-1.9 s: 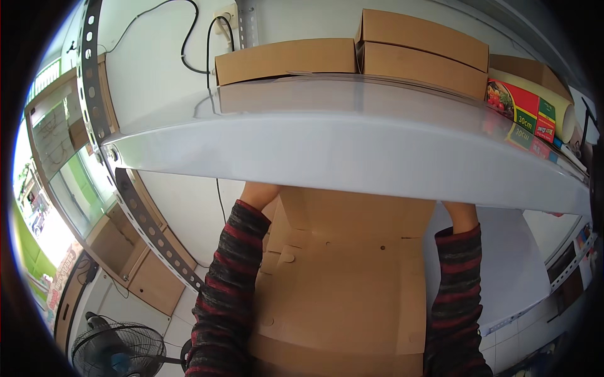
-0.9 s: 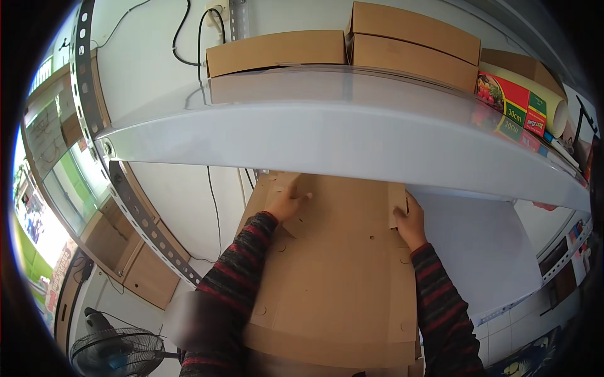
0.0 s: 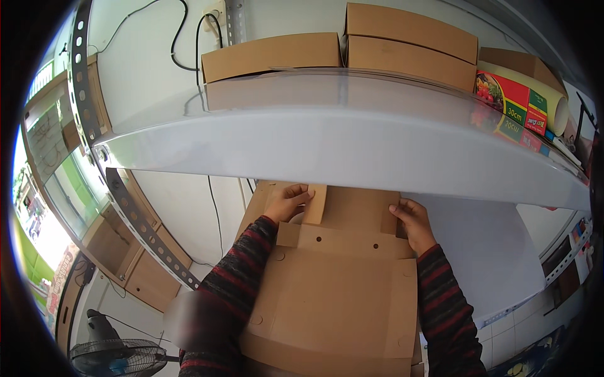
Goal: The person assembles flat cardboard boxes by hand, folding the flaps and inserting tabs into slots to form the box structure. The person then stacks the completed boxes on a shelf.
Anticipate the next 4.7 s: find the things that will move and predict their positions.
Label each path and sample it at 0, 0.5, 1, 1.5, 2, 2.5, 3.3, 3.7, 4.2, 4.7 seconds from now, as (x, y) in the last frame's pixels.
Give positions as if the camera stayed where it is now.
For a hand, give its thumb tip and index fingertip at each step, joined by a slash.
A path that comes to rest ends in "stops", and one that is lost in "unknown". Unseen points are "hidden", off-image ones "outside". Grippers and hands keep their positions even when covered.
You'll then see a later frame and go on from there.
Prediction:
flat brown cardboard box blank: (342, 264) (342, 261) (343, 262) (350, 252) (348, 249) (338, 267) (351, 257) (344, 264) (338, 273) (348, 289)
left hand: (312, 193)/(312, 190) (304, 180)/(306, 186) (297, 181)/(304, 186) (304, 216)/(310, 207) (306, 209)/(307, 201) (309, 212)/(316, 206) (300, 223)/(292, 205) (313, 243)/(300, 213) (299, 255)/(296, 236) (285, 250)/(279, 233)
right hand: (390, 207)/(390, 203) (401, 197)/(394, 204) (396, 198)/(393, 193) (413, 198)/(410, 188) (407, 205)/(404, 198) (404, 221)/(398, 218) (412, 211)/(410, 204) (413, 234)/(415, 229) (375, 270)/(382, 244) (399, 364)/(418, 338)

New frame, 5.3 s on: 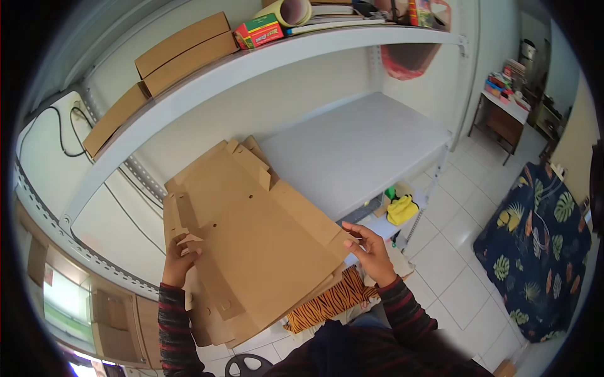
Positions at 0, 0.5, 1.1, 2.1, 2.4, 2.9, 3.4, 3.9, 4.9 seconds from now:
flat brown cardboard box blank: (250, 236) (252, 219) (248, 216) (240, 220) (239, 218) (237, 220) (237, 220) (235, 214) (235, 216)
left hand: (198, 250)/(187, 233) (214, 287)/(197, 265) (252, 283)/(227, 249) (240, 329)/(206, 297) (250, 327)/(212, 303) (274, 316)/(254, 290) (244, 321)/(232, 309) (236, 292)/(224, 271) (259, 283)/(264, 279)
right hand: (343, 243)/(344, 224) (341, 217)/(312, 194) (311, 242)/(290, 216) (343, 243)/(331, 217) (336, 257)/(327, 235) (318, 277)/(311, 257) (332, 241)/(322, 238) (307, 235)/(307, 220) (317, 229)/(300, 217)

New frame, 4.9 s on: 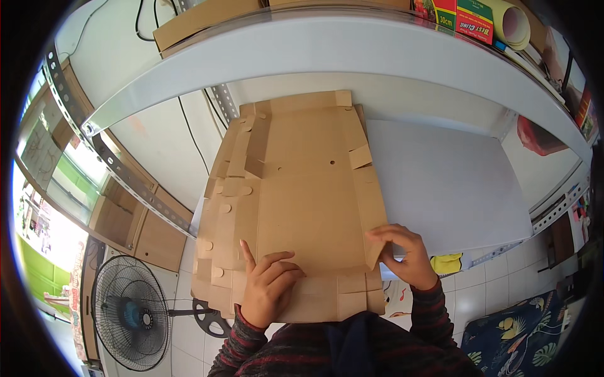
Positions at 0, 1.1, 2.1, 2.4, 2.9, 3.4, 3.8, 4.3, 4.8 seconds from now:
flat brown cardboard box blank: (307, 193) (306, 194) (300, 201) (300, 196) (303, 196) (300, 197) (300, 197) (297, 201) (272, 207)
left hand: (291, 276)/(300, 276) (236, 281)/(231, 271) (259, 285)/(262, 257) (244, 299)/(257, 260) (243, 279)/(255, 257) (260, 272)/(253, 233) (280, 280)/(268, 237) (242, 257)/(243, 237) (274, 291)/(265, 244)
right hand: (379, 254)/(373, 236) (365, 273)/(368, 225) (375, 273)/(374, 230) (357, 284)/(363, 226) (382, 260)/(399, 213) (400, 255)/(379, 209) (344, 262)/(348, 215) (376, 215)/(385, 176) (410, 185)/(414, 174)

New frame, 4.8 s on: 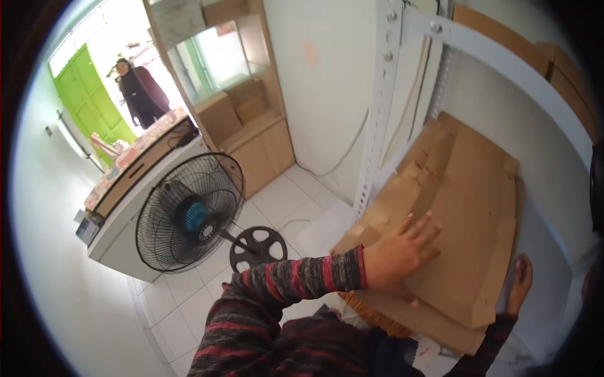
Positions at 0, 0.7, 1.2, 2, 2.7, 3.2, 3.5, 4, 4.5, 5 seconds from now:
flat brown cardboard box blank: (462, 221) (459, 253) (458, 257) (453, 252) (467, 231) (444, 227) (445, 228) (460, 225) (452, 232) (454, 229)
left hand: (409, 292)/(433, 247) (377, 292)/(394, 289) (359, 322)/(373, 321) (347, 345)/(384, 328) (416, 329)/(429, 318) (422, 186)/(426, 171) (434, 163)/(429, 150) (443, 139)/(440, 134) (436, 152)/(433, 148) (437, 145)/(436, 142)
right hand: (518, 264)/(522, 256) (452, 373)/(484, 353) (446, 341)/(451, 328) (414, 348)/(429, 342) (494, 329)/(506, 318) (504, 218)/(511, 207) (502, 205)/(510, 203) (525, 188)/(532, 178) (514, 204)/(513, 205) (519, 202)/(519, 201)

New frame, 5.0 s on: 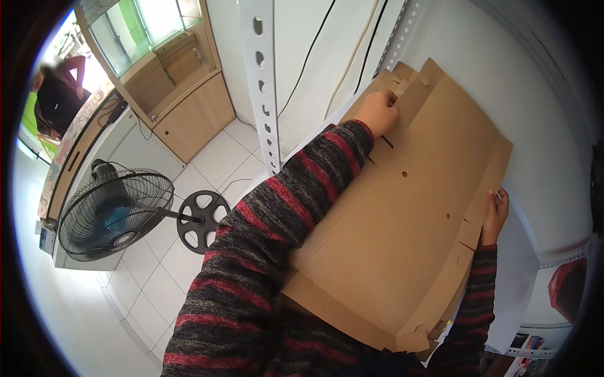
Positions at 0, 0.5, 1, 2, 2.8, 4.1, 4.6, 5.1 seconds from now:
left hand: (396, 108)/(395, 104) (403, 106)/(408, 91) (410, 103)/(413, 97) (409, 98)/(406, 86) (407, 124)/(401, 106) (435, 142)/(438, 119) (418, 108)/(418, 112) (419, 112)/(423, 118)
right hand: (493, 190)/(492, 188) (502, 193)/(506, 193) (499, 191)/(528, 190) (495, 189)/(509, 179) (482, 201)/(494, 179) (515, 130)/(531, 104) (480, 64)/(479, 46) (490, 76)/(489, 68)

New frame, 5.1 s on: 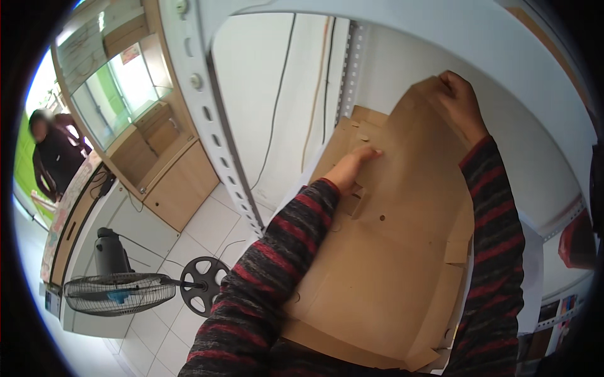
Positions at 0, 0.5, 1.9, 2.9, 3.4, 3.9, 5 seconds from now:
flat brown cardboard box blank: (396, 240) (398, 238) (398, 238) (395, 239) (394, 240) (404, 241) (411, 243)
left hand: (379, 152)/(385, 155) (380, 153)/(384, 157) (377, 163)/(378, 144) (371, 163)/(377, 142) (368, 163)/(375, 140) (379, 166)/(384, 140) (387, 160)/(388, 151)
right hand: (440, 91)/(438, 84) (444, 95)/(442, 91) (472, 179)/(497, 167) (469, 193)/(474, 175) (489, 166)/(487, 163) (496, 164)/(496, 158) (474, 182)/(479, 168)

